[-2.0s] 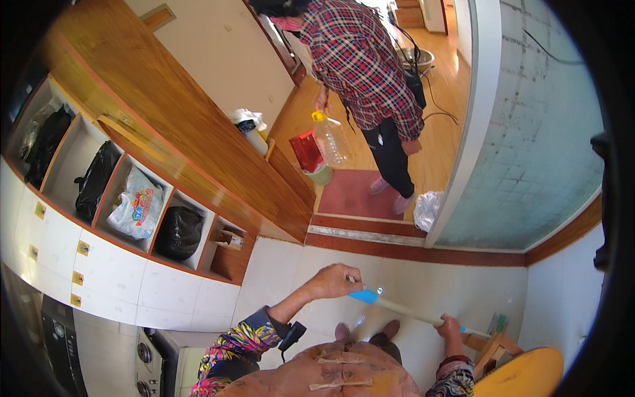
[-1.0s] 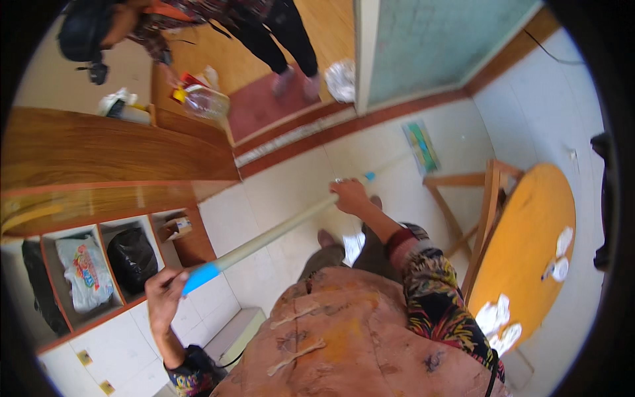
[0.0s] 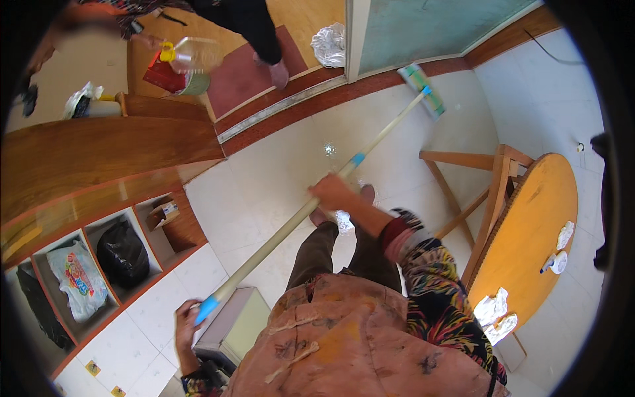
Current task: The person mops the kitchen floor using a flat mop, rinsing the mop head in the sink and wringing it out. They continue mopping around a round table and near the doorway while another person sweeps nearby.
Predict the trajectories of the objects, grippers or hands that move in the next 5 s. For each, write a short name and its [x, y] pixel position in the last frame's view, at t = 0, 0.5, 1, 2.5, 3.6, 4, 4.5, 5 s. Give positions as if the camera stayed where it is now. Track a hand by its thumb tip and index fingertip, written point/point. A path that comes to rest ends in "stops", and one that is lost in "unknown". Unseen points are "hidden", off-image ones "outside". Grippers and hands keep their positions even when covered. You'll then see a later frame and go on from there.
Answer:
flat mop with green head and blue-tipped handle: [357, 160] [447, 103] [445, 108] [373, 182] [560, 138] [572, 176] [547, 210] [543, 198]
left hand: [197, 306]/[200, 304] [354, 216]/[349, 203] [351, 216]/[348, 201] [190, 325]/[196, 334] unknown
right hand: [322, 201]/[318, 198] [432, 131]/[428, 125] [428, 133]/[425, 126] [327, 227]/[327, 226] [514, 110]/[520, 109] [590, 160]/[589, 170] [562, 331]/[556, 331] [531, 372]/[543, 360]

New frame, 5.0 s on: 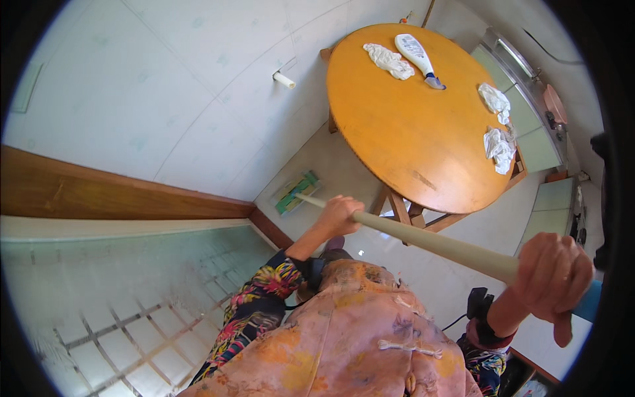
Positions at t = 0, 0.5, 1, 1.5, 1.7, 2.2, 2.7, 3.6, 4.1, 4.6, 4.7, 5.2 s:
flat mop with green head and blue-tipped handle: [361, 216] [347, 212] [381, 232] [377, 220] [378, 230] [381, 258] [371, 241] [367, 215] [369, 200] [325, 154] [325, 163] [409, 220]
left hand: [356, 218]/[353, 217] [349, 223]/[345, 220] [373, 239]/[372, 238] [370, 219]/[366, 215] [372, 231]/[366, 226] [362, 266]/[362, 263] [358, 256]/[353, 252] [354, 241]/[352, 238] [383, 256]/[382, 254] [320, 186]/[316, 184] [321, 193]/[316, 190] [404, 262]/[401, 260]
right hand: [548, 348]/[557, 307] [511, 316]/[510, 286] [518, 380]/[528, 362] [424, 396]/[441, 377] outside/[439, 378] [501, 387]/[495, 371] [465, 382]/[468, 369] [505, 270]/[500, 271] unknown

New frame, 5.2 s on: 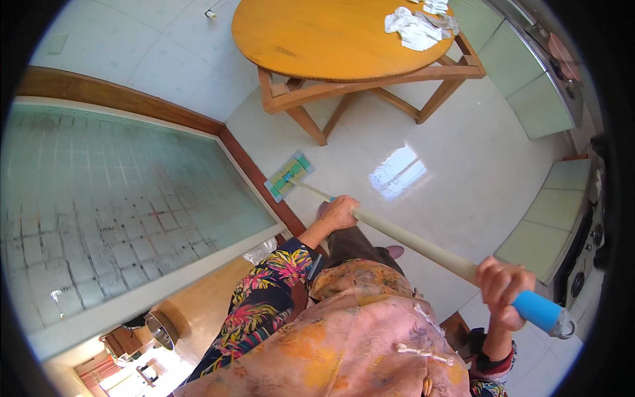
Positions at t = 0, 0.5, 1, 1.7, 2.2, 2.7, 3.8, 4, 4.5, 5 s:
flat mop with green head and blue-tipped handle: [332, 200] [424, 231] [396, 163] [418, 177] [373, 168] [372, 120] [323, 70] [325, 91] [309, 168] [339, 207]
left hand: [357, 216]/[355, 214] [432, 249]/[431, 247] [399, 190]/[392, 189] [433, 204]/[431, 202] [345, 155]/[343, 154] [341, 94]/[339, 124] [283, 161]/[297, 180] [292, 189]/[306, 206] [304, 349]/[315, 355] [392, 380]/[375, 388]

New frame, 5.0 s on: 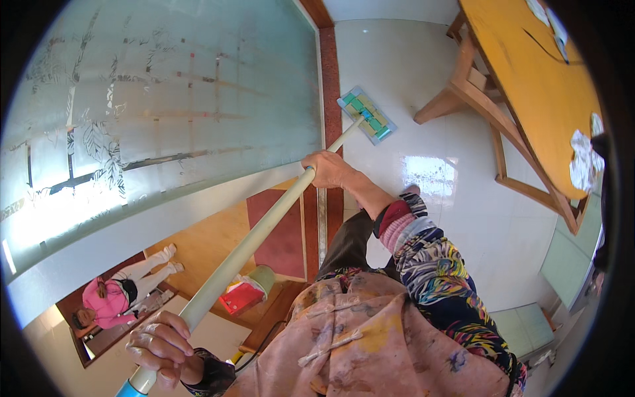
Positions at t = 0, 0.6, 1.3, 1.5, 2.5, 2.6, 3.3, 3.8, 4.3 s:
flat mop with green head and blue-tipped handle: [310, 174] [388, 299] [462, 239] [446, 244] [339, 329] [335, 323] [351, 344] [425, 329] [389, 339]
left hand: [173, 375]/[164, 364] outside outside/[343, 389] [339, 396]/[327, 389] outside outside outside outside outside
right hand: [312, 174]/[310, 171] [369, 275]/[364, 270] [436, 208]/[439, 202] [422, 215]/[423, 209] [323, 294]/[319, 286] [315, 283]/[315, 278] [342, 309]/[341, 307] [426, 262]/[433, 266] [394, 283]/[404, 283]

